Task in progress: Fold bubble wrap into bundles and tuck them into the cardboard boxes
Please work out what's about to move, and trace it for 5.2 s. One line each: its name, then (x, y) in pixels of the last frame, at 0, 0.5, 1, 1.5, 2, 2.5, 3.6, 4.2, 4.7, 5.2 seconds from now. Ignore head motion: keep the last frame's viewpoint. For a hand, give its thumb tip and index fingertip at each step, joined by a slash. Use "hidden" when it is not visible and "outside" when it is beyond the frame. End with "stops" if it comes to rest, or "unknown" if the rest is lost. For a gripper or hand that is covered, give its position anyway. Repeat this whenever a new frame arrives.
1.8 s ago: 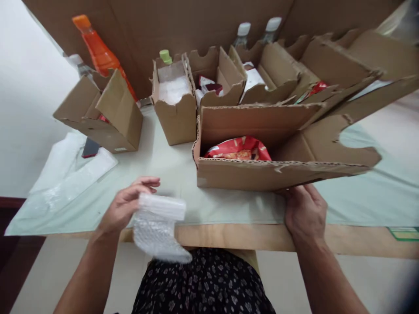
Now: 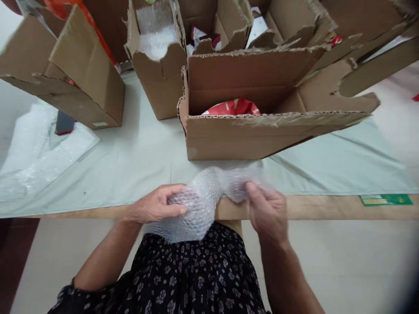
bubble wrap strip: (204, 197) (202, 184) (200, 183) (205, 184) (205, 185) (198, 190) (154, 167) (157, 165) (159, 163) (160, 162)
left hand: (189, 207)/(195, 197) (151, 168)/(155, 160) (201, 199)/(204, 177) (168, 189)/(166, 170) (155, 185)/(152, 168) (141, 175)/(140, 173) (152, 192)/(150, 167) (148, 178)/(145, 164) (152, 178)/(137, 160) (155, 194)/(157, 184)
right hand: (243, 183)/(238, 179) (256, 183)/(257, 178) (207, 191)/(207, 170) (252, 187)/(257, 173) (259, 187)/(261, 177) (239, 198)/(244, 186) (174, 177)/(169, 177) (177, 181)/(172, 176) (170, 195)/(163, 185) (175, 189)/(165, 185)

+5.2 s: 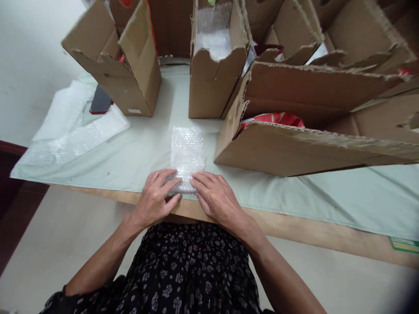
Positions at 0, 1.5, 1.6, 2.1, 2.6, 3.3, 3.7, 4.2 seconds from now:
bubble wrap strip: (188, 160) (188, 165) (189, 165) (191, 162) (190, 168) (187, 180) (192, 185) (211, 193)
left hand: (177, 190)/(182, 180) (177, 185)/(179, 177) (177, 184)/(180, 178) (180, 172)/(179, 164) (173, 182)/(164, 161) (190, 187)/(190, 175) (199, 190)/(196, 178) (215, 206)/(215, 188)
right hand: (198, 190)/(188, 183) (198, 185)/(191, 179) (199, 187)/(192, 180) (199, 181)/(191, 171) (201, 183)/(196, 176) (196, 193)/(192, 190) (207, 196)/(208, 184) (220, 195)/(217, 188)

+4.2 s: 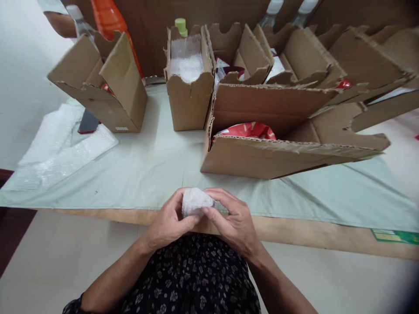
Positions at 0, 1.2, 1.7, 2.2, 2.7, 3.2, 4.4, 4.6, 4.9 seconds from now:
bubble wrap strip: (196, 202) (315, 116) (299, 131) (286, 143) (282, 169) (261, 163) (179, 152) (170, 151) (165, 139)
cardboard box with red snack bags: (278, 138) (292, 140) (285, 143) (273, 142) (265, 182) (248, 162) (163, 132) (154, 132) (145, 122)
left hand: (200, 214)/(199, 196) (225, 150)/(241, 149) (226, 154)/(237, 153) (208, 163)/(200, 129) (202, 211)/(197, 200) (186, 185)/(185, 165) (139, 143)/(145, 134) (135, 143)/(139, 135) (126, 139)/(139, 141)
right hand: (202, 204)/(198, 197) (328, 106)/(347, 101) unknown

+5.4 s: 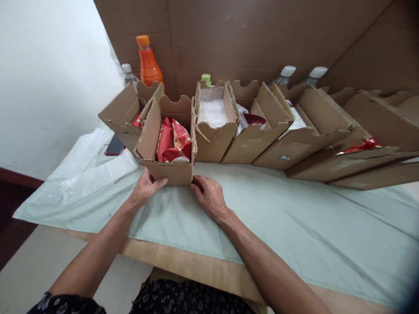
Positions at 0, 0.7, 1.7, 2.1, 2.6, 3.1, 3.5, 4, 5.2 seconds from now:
cardboard box with red snack bags: (169, 147) (171, 128) (174, 124) (176, 123) (176, 123) (176, 123) (175, 121) (178, 113) (178, 113)
taped open cardboard box: (128, 117) (128, 117) (128, 117) (128, 117) (135, 120) (127, 101) (127, 101) (127, 101) (153, 176)
left hand: (168, 177)/(163, 165) (168, 155)/(165, 160) (170, 155)/(170, 151) (161, 170)/(160, 156) (130, 140)/(126, 115) (159, 137)/(162, 111) (164, 140)/(173, 139) (140, 134)/(132, 101) (227, 204)/(230, 199)
right hand: (194, 185)/(190, 180) (195, 185)/(189, 184) (195, 185)/(189, 184) (195, 185)/(190, 185) (196, 185)/(190, 185) (196, 185)/(191, 185) (197, 184)/(191, 185) (197, 184)/(191, 185) (210, 175)/(207, 176)

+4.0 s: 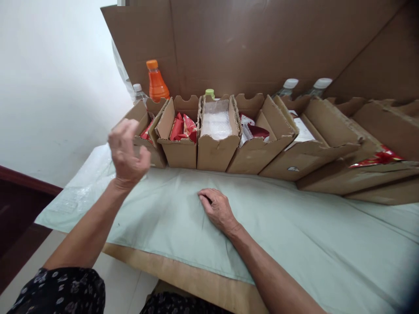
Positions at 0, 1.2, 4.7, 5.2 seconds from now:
taped open cardboard box: (145, 129) (158, 195) (214, 170) (214, 170)
bubble wrap strip: (88, 192) (88, 192) (199, 259) (183, 249)
left hand: (147, 149)/(141, 121) (225, 223)/(230, 216) (169, 242)/(176, 220) (162, 237)/(168, 228)
right hand: (201, 196)/(196, 196) (215, 187)/(212, 187) unknown

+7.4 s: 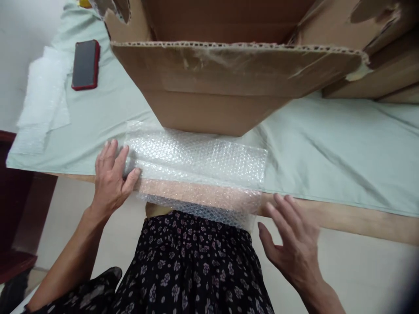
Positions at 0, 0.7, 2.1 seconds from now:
bubble wrap strip: (195, 174) (209, 175) (173, 181)
left hand: (138, 170)/(132, 148) (131, 203)/(137, 166) (111, 145)/(108, 134)
right hand: (259, 215)/(265, 198) (281, 197)/(270, 199) (222, 205)/(223, 176)

